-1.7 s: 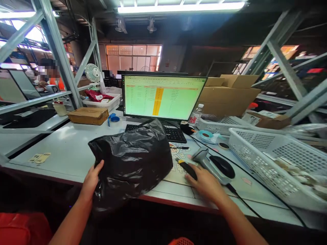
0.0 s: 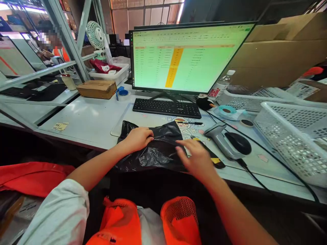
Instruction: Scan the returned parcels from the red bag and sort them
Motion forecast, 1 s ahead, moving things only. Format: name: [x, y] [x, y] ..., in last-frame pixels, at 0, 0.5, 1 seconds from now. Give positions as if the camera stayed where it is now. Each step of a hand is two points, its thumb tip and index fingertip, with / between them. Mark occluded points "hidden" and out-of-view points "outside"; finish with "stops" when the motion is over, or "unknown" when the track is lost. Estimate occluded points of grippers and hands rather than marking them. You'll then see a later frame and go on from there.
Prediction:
black plastic mailer parcel: [151, 146] [152, 143] [144, 148]
left hand: [153, 138]/[153, 139] [136, 118]/[135, 118] [141, 127]/[141, 122]
right hand: [177, 147]/[174, 143] [146, 160]/[148, 158] [171, 159]/[167, 156]

